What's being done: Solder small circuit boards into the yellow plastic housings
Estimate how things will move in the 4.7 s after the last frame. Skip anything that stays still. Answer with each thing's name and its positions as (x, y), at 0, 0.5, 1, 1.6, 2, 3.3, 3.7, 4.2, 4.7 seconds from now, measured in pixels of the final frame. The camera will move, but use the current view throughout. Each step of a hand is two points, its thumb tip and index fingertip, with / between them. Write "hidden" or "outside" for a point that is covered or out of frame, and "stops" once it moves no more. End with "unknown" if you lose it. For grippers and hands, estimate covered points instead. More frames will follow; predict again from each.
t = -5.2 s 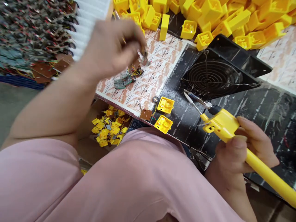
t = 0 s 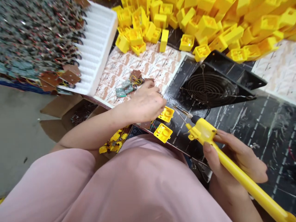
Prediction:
yellow soldering gun: hidden hidden (222, 134) (170, 73) (164, 69) hidden (194, 116) (201, 118) (209, 120)
yellow plastic housing: (164, 40) (166, 33) (166, 94) (165, 91) (160, 90) (168, 99) stops
brown wired circuit board: (149, 81) (149, 81) (146, 92) (141, 105) (138, 107) (156, 95) hidden hidden hidden
left hand: (160, 103)/(155, 107) (172, 31)/(160, 34) (156, 86)/(159, 83) (140, 96)/(149, 89) (139, 98)/(146, 92) (158, 94)/(160, 95) (160, 94)/(159, 94) (160, 95)/(158, 97) (160, 92)/(163, 85)

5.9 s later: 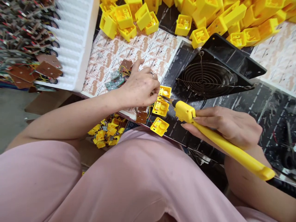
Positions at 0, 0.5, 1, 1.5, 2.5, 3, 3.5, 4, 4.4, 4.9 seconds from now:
yellow soldering gun: (186, 113) (187, 113) (204, 115) (213, 120) hidden hidden (210, 120) (215, 126) (181, 103) (164, 91)
yellow plastic housing: hidden hidden hidden hidden hidden hidden (154, 80) (148, 103) (149, 100) (149, 100)
yellow plastic housing: hidden hidden hidden hidden hidden hidden (154, 61) (150, 89) (149, 84) (136, 96)
yellow plastic housing: hidden hidden hidden hidden hidden hidden (166, 67) (169, 80) stops
left hand: (156, 92)/(154, 95) (157, 91)/(153, 96) (156, 92)/(152, 96) (156, 92)/(154, 95) (120, 141)/(125, 138) (142, 12)/outside (155, 52)/(155, 51) (149, 110)/(155, 92) (145, 89)/(153, 86) (129, 97)/(145, 88)
right hand: (182, 125)/(194, 124) (186, 129)/(195, 127) (197, 125)/(211, 121) (205, 128)/(225, 116) unknown

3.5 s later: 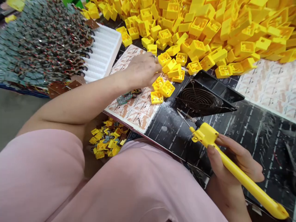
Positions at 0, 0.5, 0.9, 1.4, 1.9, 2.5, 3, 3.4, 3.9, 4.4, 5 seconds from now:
yellow soldering gun: (206, 136) (207, 140) (179, 118) (165, 108) (170, 106) (177, 107) (175, 102) (194, 126) (186, 124) (184, 125) (192, 132)
yellow plastic housing: (157, 97) (151, 117) (152, 114) (152, 114) (159, 119) (166, 117) (161, 114) (162, 112) stops
yellow plastic housing: (158, 83) (153, 104) (154, 100) (142, 109) (142, 110) (145, 118) (159, 126) (157, 124) stops
yellow plastic housing: (167, 89) (170, 98) stops
brown wired circuit board: hidden hidden hidden hidden hidden hidden hidden hidden (136, 82) (140, 93) (140, 93)
brown wired circuit board: hidden hidden hidden hidden hidden hidden hidden hidden hidden (122, 83) (127, 92)
small green circuit board: hidden hidden hidden hidden hidden hidden hidden (120, 101) (120, 101) (120, 101) (133, 110)
left hand: (159, 77)/(159, 75) (151, 123)/(158, 107) (149, 105)/(156, 102) (135, 111)/(150, 104) (135, 112)/(149, 108) (146, 125)/(152, 117) (153, 131)/(155, 131) (124, 86)/(122, 82) (126, 77)/(128, 77) (119, 71)/(117, 61) (141, 107)/(141, 109)
right hand: (203, 143)/(214, 139) (194, 151)/(208, 140) (165, 132)/(163, 127) (155, 125)/(151, 119) (152, 125)/(154, 116) (162, 124)/(163, 116) (166, 117)/(162, 110) (175, 132)/(175, 132) (172, 132)/(172, 133) (170, 135)/(169, 133) (173, 141)/(175, 141)

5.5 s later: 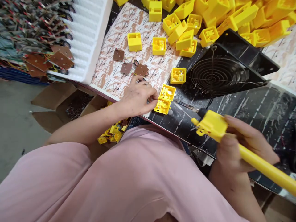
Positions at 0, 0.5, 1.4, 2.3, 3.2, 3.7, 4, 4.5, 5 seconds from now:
yellow soldering gun: (214, 126) (207, 124) (198, 121) (186, 128) (200, 111) (212, 96) (171, 77) (206, 99) (222, 115)
yellow plastic housing: (167, 93) (167, 93) (167, 93) (167, 93) (167, 93) (167, 93) (165, 93) (166, 100) (166, 100)
brown wired circuit board: (142, 70) (142, 70) (142, 70) (142, 70) (142, 70) (144, 70) (146, 41) (152, 71) (152, 71)
small green circuit board: (150, 99) (149, 98) (147, 97) hidden hidden (142, 102) (142, 102) (147, 94) (145, 105)
left hand: (155, 99)/(154, 102) (155, 100)/(153, 102) (156, 98)/(155, 99) (154, 105)/(151, 107) (156, 104)/(151, 106) (141, 70)/(146, 67) (141, 44)/(138, 43) (139, 102)/(145, 102) (147, 88)/(145, 84)

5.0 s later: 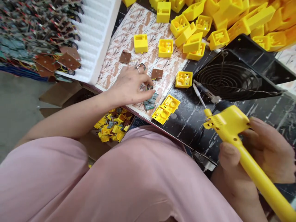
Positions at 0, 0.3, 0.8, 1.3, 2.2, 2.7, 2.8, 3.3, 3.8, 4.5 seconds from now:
yellow soldering gun: (229, 125) (255, 130) (237, 125) (218, 124) (192, 123) (206, 125) (207, 125) (206, 127) (209, 129) (197, 128)
left hand: (150, 91)/(148, 86) (150, 86)/(150, 86) (146, 90)/(146, 89) (159, 85)/(155, 85) (164, 97)/(163, 98) (164, 97)/(163, 95) (163, 96)/(163, 94) (163, 96)/(160, 100) (162, 99)/(159, 101) (163, 98)/(157, 103)
right hand: (217, 131)/(262, 116) outside/(282, 127) (272, 132)/(260, 119) unknown

